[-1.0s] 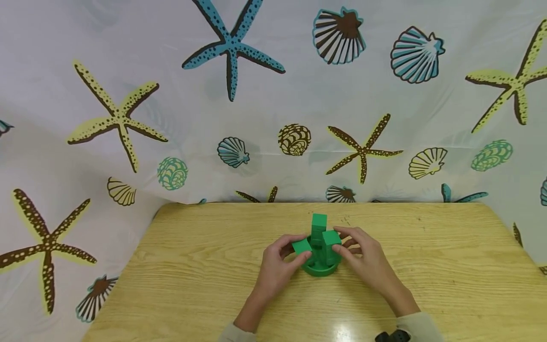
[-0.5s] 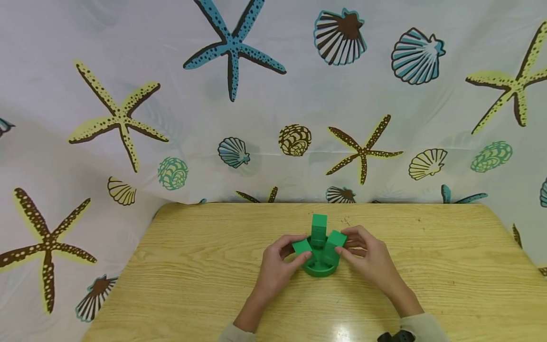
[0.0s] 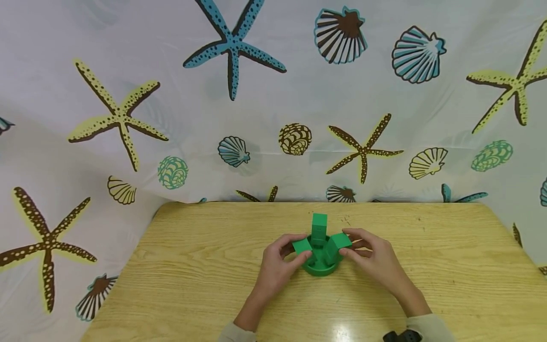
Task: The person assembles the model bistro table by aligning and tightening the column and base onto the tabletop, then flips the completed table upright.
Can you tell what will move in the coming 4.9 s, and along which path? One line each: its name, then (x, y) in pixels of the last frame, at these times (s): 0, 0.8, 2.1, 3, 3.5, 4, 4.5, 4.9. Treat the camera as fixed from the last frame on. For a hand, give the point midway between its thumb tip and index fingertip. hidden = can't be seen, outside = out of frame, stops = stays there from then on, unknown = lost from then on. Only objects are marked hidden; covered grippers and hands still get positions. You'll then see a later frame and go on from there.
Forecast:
green round model table: (320, 259) (320, 259) (320, 259) (320, 258) (319, 261) (322, 252) (321, 236) (321, 238)
green block table leg: (337, 247) (338, 251) (337, 251) (337, 252) (336, 254) (338, 234) (336, 215) (334, 210)
left hand: (292, 236) (292, 237) (292, 236) (292, 247) (294, 248) (291, 234) (289, 229) (287, 229)
right hand: (319, 234) (320, 243) (313, 240) (312, 248) (311, 251) (316, 243) (319, 231) (320, 227)

